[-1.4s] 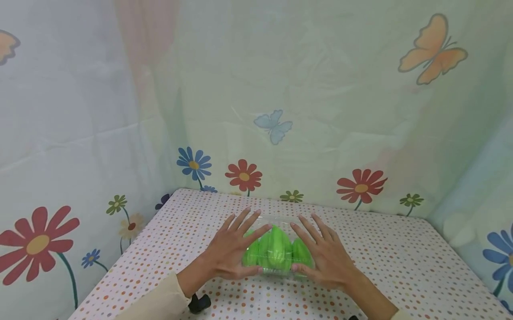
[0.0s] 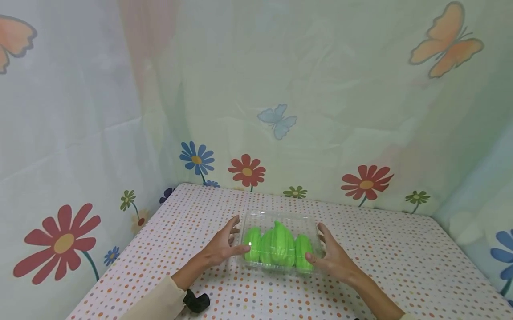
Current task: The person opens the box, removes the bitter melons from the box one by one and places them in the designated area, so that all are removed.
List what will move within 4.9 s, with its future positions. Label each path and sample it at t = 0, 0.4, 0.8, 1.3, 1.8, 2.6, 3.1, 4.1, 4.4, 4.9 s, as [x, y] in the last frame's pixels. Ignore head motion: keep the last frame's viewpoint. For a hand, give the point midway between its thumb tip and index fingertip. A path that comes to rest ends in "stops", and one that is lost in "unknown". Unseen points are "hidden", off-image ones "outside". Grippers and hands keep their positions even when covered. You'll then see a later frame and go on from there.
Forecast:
left hand: [256, 229] [257, 233] [256, 234] [257, 239] [257, 245] [254, 253] [253, 252] [250, 221] [251, 224] [250, 225]
right hand: [322, 236] [326, 236] [325, 239] [324, 246] [327, 251] [325, 262] [324, 263] [327, 219] [331, 213] [334, 205]

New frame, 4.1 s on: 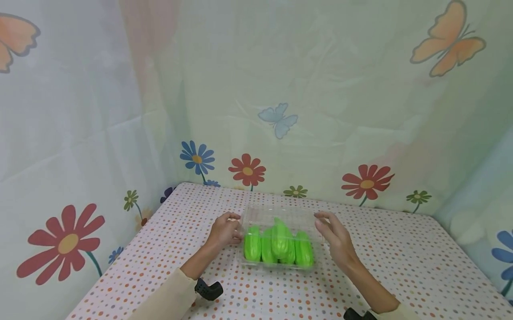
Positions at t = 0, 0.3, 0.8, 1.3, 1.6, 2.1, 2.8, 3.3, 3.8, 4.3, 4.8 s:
clear plastic clamshell box: [279, 239] [279, 237] [278, 234] [278, 233] [278, 232] [277, 233] [276, 239] [269, 241] stops
left hand: [251, 220] [252, 223] [251, 224] [251, 227] [252, 228] [252, 230] [251, 229] [247, 228] stops
right hand: [327, 218] [331, 212] [335, 205] [330, 202] [329, 201] [325, 207] [322, 215] [314, 219] [315, 218] [313, 212] [288, 225]

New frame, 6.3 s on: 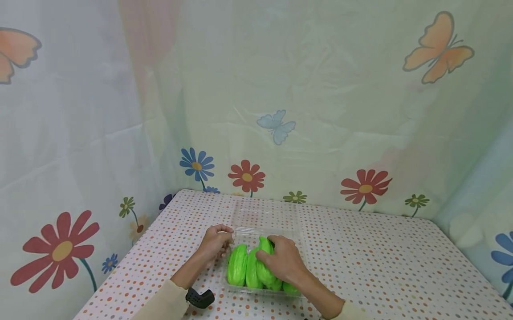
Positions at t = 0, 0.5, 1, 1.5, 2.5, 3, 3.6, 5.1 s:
green bitter melon: [266, 260] [268, 260] [278, 255] [290, 252] [320, 250] [320, 253] [318, 261] [310, 260]
right hand: [274, 246] [276, 245] [287, 238] [298, 235] [329, 234] [327, 239] [323, 245] [325, 237]

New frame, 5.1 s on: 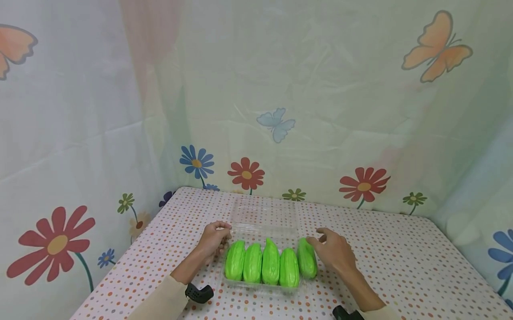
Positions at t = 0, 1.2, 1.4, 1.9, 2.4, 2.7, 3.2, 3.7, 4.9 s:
green bitter melon: [271, 262] [271, 262] [271, 262] [271, 262] [271, 262] [271, 263] [270, 263] [270, 258] [279, 246]
right hand: [323, 234] [299, 234] [296, 237] [284, 244] [282, 252] [282, 255] [279, 254] [279, 251] [286, 227]

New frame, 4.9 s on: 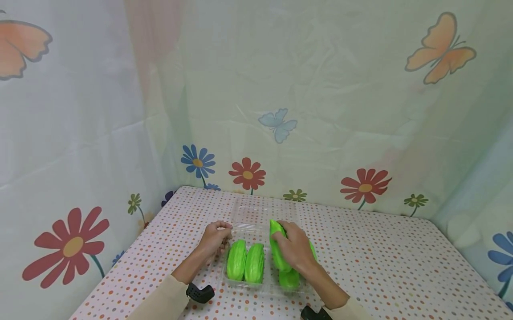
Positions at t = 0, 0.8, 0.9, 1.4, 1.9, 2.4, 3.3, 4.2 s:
green bitter melon: [280, 246] [294, 240] [296, 240] [305, 241] [315, 244] [322, 249] [325, 257] [325, 258]
right hand: [287, 227] [303, 221] [305, 221] [315, 222] [325, 224] [332, 231] [332, 240] [331, 242]

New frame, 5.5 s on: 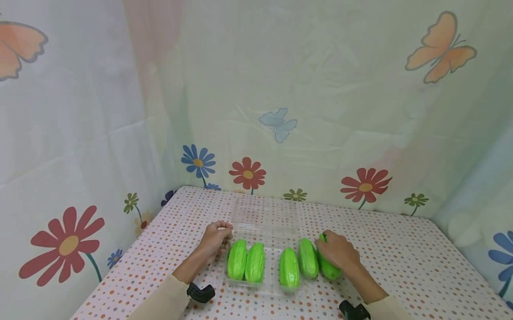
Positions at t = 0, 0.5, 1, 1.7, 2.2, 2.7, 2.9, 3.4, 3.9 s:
right hand: [333, 238] [333, 238] [331, 239] [332, 236] [332, 237] [331, 229] [325, 227] [309, 230] [297, 234]

